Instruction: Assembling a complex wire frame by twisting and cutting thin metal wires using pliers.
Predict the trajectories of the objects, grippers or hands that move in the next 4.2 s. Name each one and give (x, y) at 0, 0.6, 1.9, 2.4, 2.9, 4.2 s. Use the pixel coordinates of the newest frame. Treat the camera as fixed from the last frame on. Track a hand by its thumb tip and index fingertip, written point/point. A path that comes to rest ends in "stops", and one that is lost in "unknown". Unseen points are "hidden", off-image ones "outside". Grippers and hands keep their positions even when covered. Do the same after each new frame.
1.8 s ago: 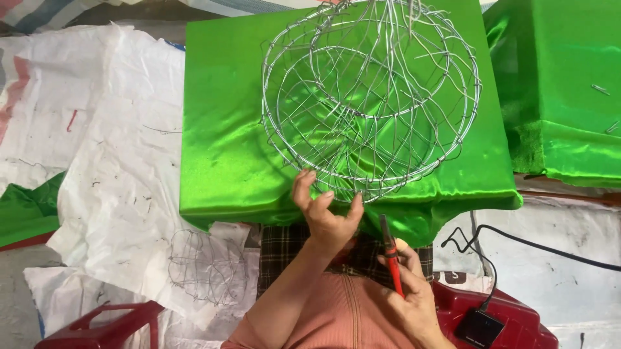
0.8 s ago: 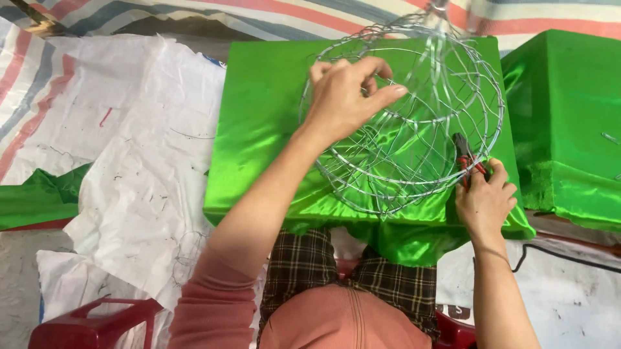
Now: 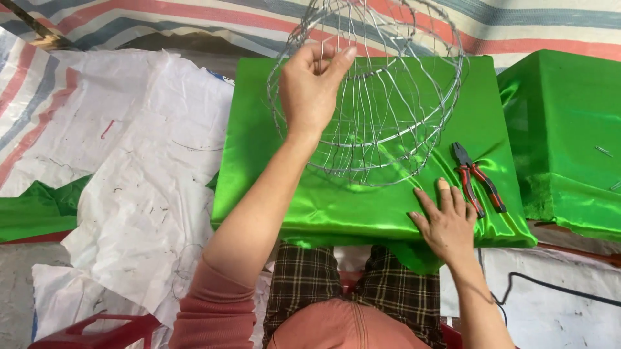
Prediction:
large silver wire frame: (369, 87) (366, 109) stops
red and black pliers: (474, 176) (474, 176) (474, 176) (474, 176) (471, 170) (509, 179)
left hand: (351, 51)/(341, 62) (258, 134)/(229, 109) (347, 210)/(347, 198) (353, 213)/(355, 203) (340, 204)/(341, 196) (361, 211)/(362, 183)
right hand: (411, 214)/(416, 189) (471, 220)/(491, 201) (377, 199)/(385, 193) (460, 195)/(464, 192) (468, 188)/(482, 180) (493, 222)/(501, 209)

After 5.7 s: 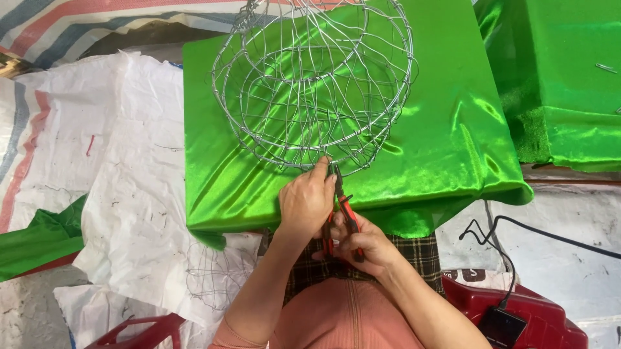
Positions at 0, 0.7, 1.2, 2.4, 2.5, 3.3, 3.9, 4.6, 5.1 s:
large silver wire frame: (312, 76) (318, 74) (315, 77) (323, 77) (322, 76) (320, 78) (318, 78) (329, 78) (324, 80)
red and black pliers: (342, 211) (342, 209) (352, 209) (351, 193) (353, 195) (361, 174) (357, 171) (370, 167) (373, 185)
left hand: (331, 178)/(325, 158) (332, 176)/(328, 158) (327, 177)/(326, 158) (333, 178)/(331, 155) (330, 176)/(330, 156) (328, 161)/(317, 156) (338, 170)/(322, 147) (345, 168)/(326, 151) (370, 193)/(376, 181)
right hand: (340, 255)/(338, 228) (336, 241)/(337, 226) (346, 249)/(338, 217) (364, 222)/(347, 201) (369, 227)/(351, 206) (398, 181)/(359, 154) (403, 174)/(348, 157) (406, 172)/(368, 148) (411, 184)/(392, 170)

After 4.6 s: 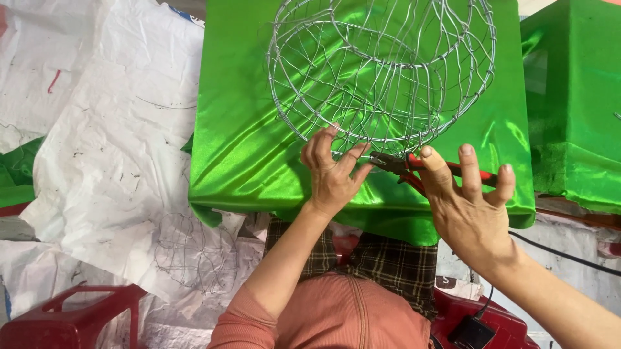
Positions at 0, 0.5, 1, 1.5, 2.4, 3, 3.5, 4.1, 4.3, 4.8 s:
red and black pliers: (421, 171) (422, 189) (418, 177) (413, 171) (405, 168) (404, 167) (404, 167) (409, 168) (419, 180) (465, 160)
left hand: (373, 164)/(363, 143) (408, 196)/(414, 185) (408, 180)/(414, 178) (405, 175)/(411, 170) (387, 180)/(367, 153) (399, 181)/(393, 153) (401, 183)/(394, 159) (403, 184)/(397, 157) (398, 192)/(391, 160) (347, 184)/(339, 163)
right hand: (446, 181)/(416, 149) (451, 194)/(436, 176) (419, 175)/(436, 171) (442, 169)/(430, 167) (450, 174)/(428, 162) (446, 171)/(429, 167) (448, 172)/(444, 185) (446, 173)/(444, 189) (449, 192)/(439, 181) (456, 183)/(469, 165)

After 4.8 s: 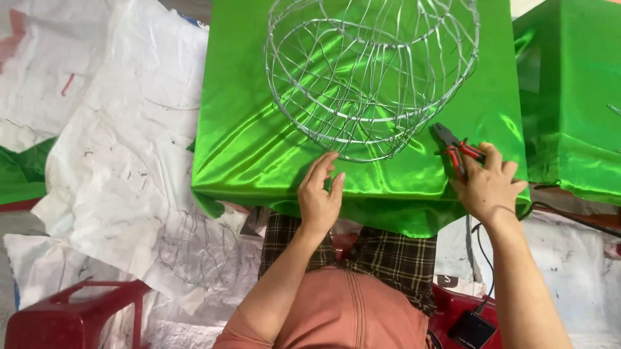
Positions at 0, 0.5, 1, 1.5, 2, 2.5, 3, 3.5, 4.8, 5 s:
large silver wire frame: (372, 63) (372, 63) (372, 63) (370, 50) (366, 50) (363, 48) (358, 48) (357, 44) (356, 30) (356, 10)
left hand: (343, 175)/(335, 154) (344, 173)/(342, 154) (337, 168)/(337, 152) (351, 134)/(346, 116) (345, 128)/(348, 119) (341, 128)/(345, 115) (337, 127)/(340, 114) (343, 124)/(338, 111) (336, 79)/(322, 75) (328, 29)/(320, 32)
right hand: (451, 175)/(463, 158) (407, 171)/(404, 163) (386, 150)/(409, 137) (367, 146)/(414, 118) (371, 116)/(387, 111) (399, 115)/(408, 101) (417, 98)/(429, 84) (441, 91)/(447, 75) (447, 43)/(464, 16) (480, 58)/(479, 40)

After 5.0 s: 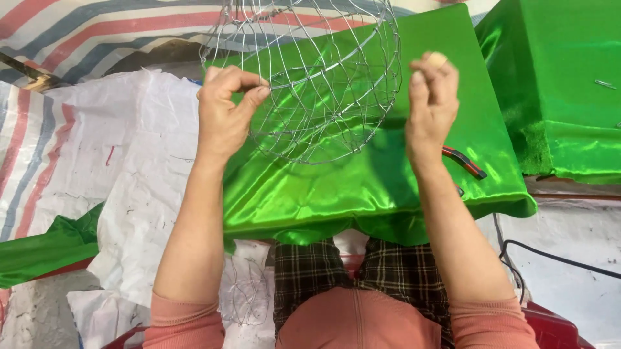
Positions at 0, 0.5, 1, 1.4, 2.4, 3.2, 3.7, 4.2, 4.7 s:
large silver wire frame: (303, 60) (296, 64) (294, 70) (291, 70) (295, 98) (301, 99) (305, 101) (301, 96) (300, 95)
left hand: (268, 88)/(266, 90) (254, 86)/(254, 92) (252, 100)/(251, 104) (248, 99)/(247, 104) (294, 199)/(296, 190) (316, 182)/(317, 185) (324, 187)/(325, 183) (327, 183)/(326, 173) (328, 183)/(329, 173)
right hand: (413, 79)/(413, 62) (346, 141)/(358, 124) (362, 137)/(367, 118) (357, 139)/(371, 117) (356, 176)/(353, 168) (363, 168)/(359, 170) (364, 167)/(359, 170) (357, 170)/(343, 174) (346, 175)/(337, 169)

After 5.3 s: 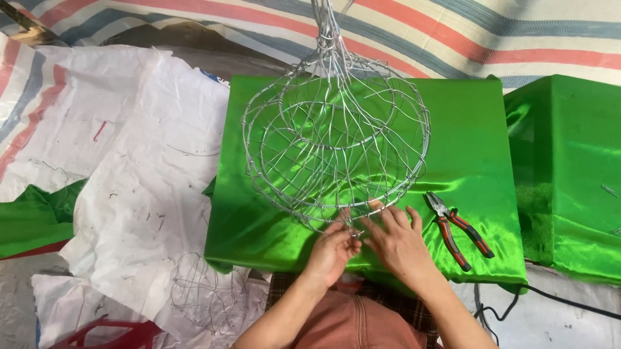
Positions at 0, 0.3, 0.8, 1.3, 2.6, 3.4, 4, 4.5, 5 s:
large silver wire frame: (336, 141) (339, 145) (345, 143) (351, 142) (342, 131) (344, 132) (351, 139) stops
left hand: (350, 234)/(349, 211) (352, 239)/(352, 213) (351, 237)/(356, 224) (350, 233)/(350, 222) (340, 225)/(343, 209) (341, 226)/(344, 211) (322, 241)/(314, 220) (299, 251)/(296, 233) (314, 233)/(306, 215)
right hand: (370, 239)/(361, 216) (391, 239)/(363, 215) (382, 238)/(361, 215) (365, 240)/(364, 222) (380, 215)/(372, 217) (371, 215)/(363, 206) (402, 221)/(392, 218) (395, 263)/(405, 241) (392, 253)/(396, 238)

